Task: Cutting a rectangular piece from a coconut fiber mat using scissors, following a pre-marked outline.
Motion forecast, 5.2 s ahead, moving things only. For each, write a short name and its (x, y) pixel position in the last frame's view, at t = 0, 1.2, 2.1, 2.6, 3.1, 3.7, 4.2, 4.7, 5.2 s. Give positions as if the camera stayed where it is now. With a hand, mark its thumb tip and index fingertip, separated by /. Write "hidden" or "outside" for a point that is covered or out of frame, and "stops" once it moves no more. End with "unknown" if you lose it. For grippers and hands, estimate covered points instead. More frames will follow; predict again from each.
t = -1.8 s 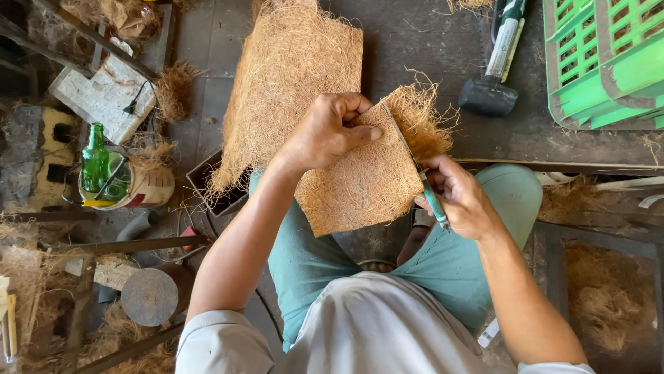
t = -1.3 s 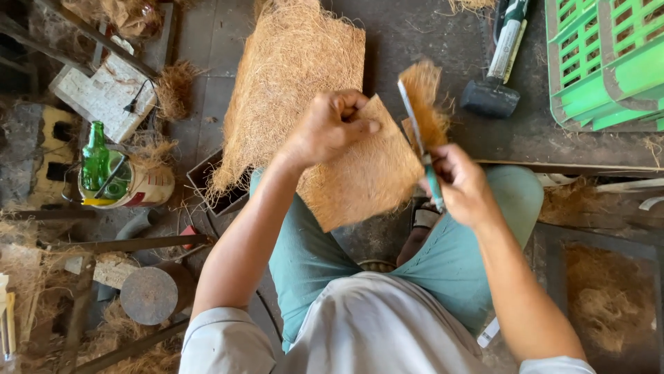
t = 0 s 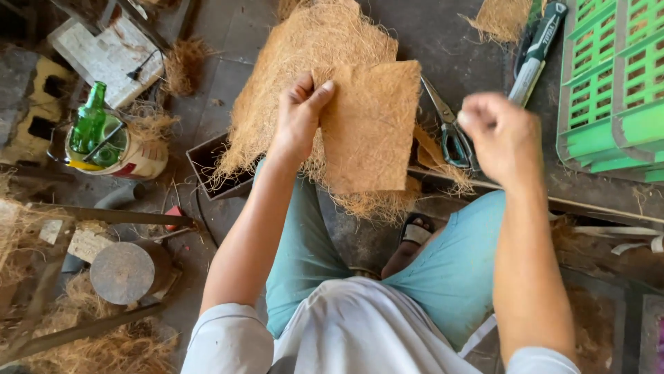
rectangular coconut fiber piece: (369, 127) (351, 123) stops
long coconut fiber strip: (434, 156) (507, 97) (623, 167) hidden hidden hidden hidden hidden hidden
frayed coconut fiber strip: (392, 199) (392, 199) (448, 159) (415, 133) (395, 133) (381, 175) (397, 189) stops
left hand: (333, 87)/(335, 87) (406, 180)/(402, 135) (428, 162)/(435, 158) (390, 149)/(388, 134) (370, 155)/(361, 137) (363, 157)/(362, 147) (362, 157)/(363, 145) (360, 159)/(365, 146) (356, 162)/(364, 148)
right hand: (463, 119)/(465, 100) (510, 120)/(505, 121) outside/(635, 149) (428, 147)/(441, 143) (404, 142)/(415, 136) (389, 131)/(396, 127) (391, 107)/(397, 105) (389, 100)/(390, 100) (388, 99)/(390, 97)

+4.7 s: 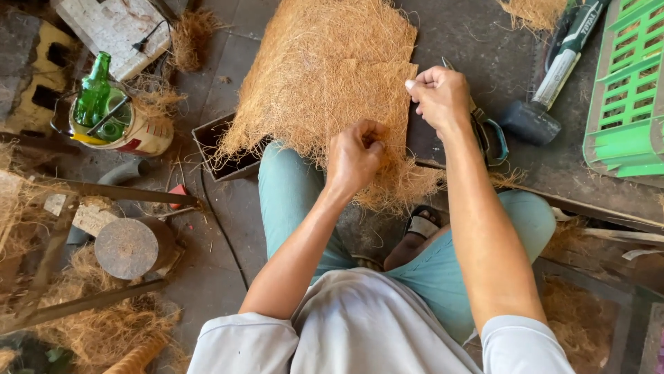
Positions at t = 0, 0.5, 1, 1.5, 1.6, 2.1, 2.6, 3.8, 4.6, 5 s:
rectangular coconut fiber piece: (368, 107) (369, 106) (368, 108) (377, 112) (379, 113) (360, 109) (326, 96) (362, 142) (379, 142) (382, 148)
frayed coconut fiber strip: (415, 182) (415, 182) (415, 182) (415, 182) (415, 182) (416, 176) (548, 114) (484, 127) stops
left hand: (376, 147)/(383, 134) (371, 150)/(381, 136) (369, 151)/(379, 138) (367, 103)/(371, 71) (380, 86)/(390, 36) (372, 58)/(376, 45) (320, 35)/(308, 31) (324, 90)/(316, 55) (377, 107)/(371, 85) (376, 113)/(383, 90)
right hand: (411, 87)/(412, 87) (409, 85)/(412, 83) (406, 84)/(408, 77) (413, 81)/(419, 73) (413, 80)/(420, 72) (407, 184)/(419, 166) (564, 110)/(582, 85) (438, 120)/(449, 117) (402, 103)/(407, 84) (415, 97)/(416, 100)

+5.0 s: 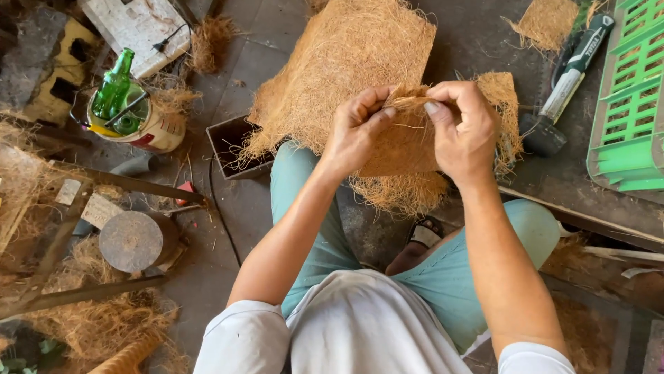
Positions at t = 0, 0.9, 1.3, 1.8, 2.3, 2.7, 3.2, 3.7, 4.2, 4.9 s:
rectangular coconut fiber piece: (402, 135) (419, 142) (406, 146) (406, 147) (405, 144) (407, 144) (413, 144) stops
frayed coconut fiber strip: (501, 109) (495, 77) (510, 109) stops
left hand: (392, 111)/(399, 90) (386, 129)/(383, 96) (378, 111)/(393, 100) (389, 109)/(398, 102) (380, 108)/(396, 100) (395, 108)/(400, 108) (390, 106)/(398, 112) (382, 103)/(394, 111) (392, 97)/(396, 100) (401, 108)/(397, 108)
right hand: (432, 96)/(432, 98) (514, 64)/(520, 54) (422, 107)/(422, 100) (421, 104)/(420, 98) (422, 101)/(419, 94) (424, 103)/(420, 98) (447, 121)/(443, 108) (444, 119)/(438, 114) (443, 121)/(439, 126) (451, 123)/(446, 125)

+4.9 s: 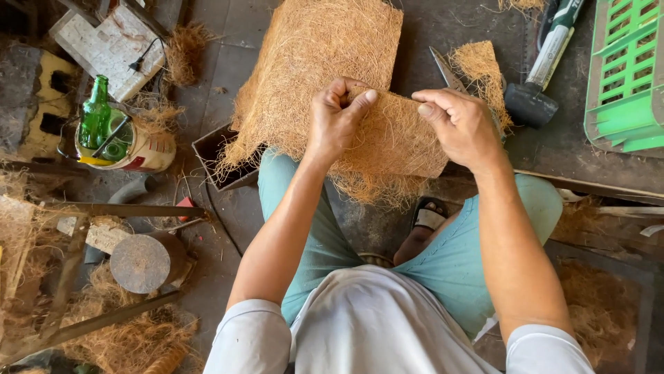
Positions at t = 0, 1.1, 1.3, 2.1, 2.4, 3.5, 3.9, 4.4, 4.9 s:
rectangular coconut fiber piece: (392, 133) (404, 134) (419, 137) (402, 130) (397, 132) stops
left hand: (372, 94)/(369, 94) (380, 89)/(373, 68) (427, 99)/(416, 92) (411, 90)/(407, 92) (407, 92)/(403, 96) (402, 100)/(402, 101) (406, 92)/(403, 92) (396, 93)/(400, 98) (398, 95)/(400, 99)
right hand: (424, 102)/(420, 104) (453, 119)/(448, 111) (457, 106)/(453, 90) (442, 117)/(451, 102) (433, 118)/(443, 111) (585, 45)/(609, 37) (444, 120)/(451, 103) (446, 109)/(446, 109) (455, 104)/(449, 97)

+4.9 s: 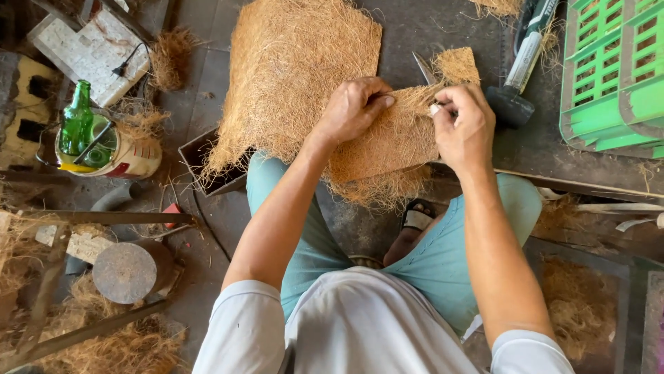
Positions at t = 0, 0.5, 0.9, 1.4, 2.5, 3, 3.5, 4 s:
rectangular coconut fiber piece: (386, 135) (388, 135) (385, 136) (388, 131) (272, 76) (325, 86) (337, 95) (346, 121)
large coconut fiber mat: (296, 75) (296, 75) (296, 75) (296, 75) (387, 67) (253, 64) (272, 70) (272, 70)
left hand: (386, 98)/(388, 102) (385, 98)/(389, 102) (387, 97)/(389, 101) (391, 94)/(387, 99) (169, 41)/(178, 36) (275, 93)/(269, 74) (304, 102)/(304, 97) (310, 125)/(313, 124)
right hand: (442, 106)/(436, 100) (445, 92)/(436, 97) (431, 99)/(425, 107) (492, 93)/(492, 78) (454, 39)/(459, 31) (431, 56)/(431, 51) (381, 111)/(391, 94) (350, 32)/(353, 46)

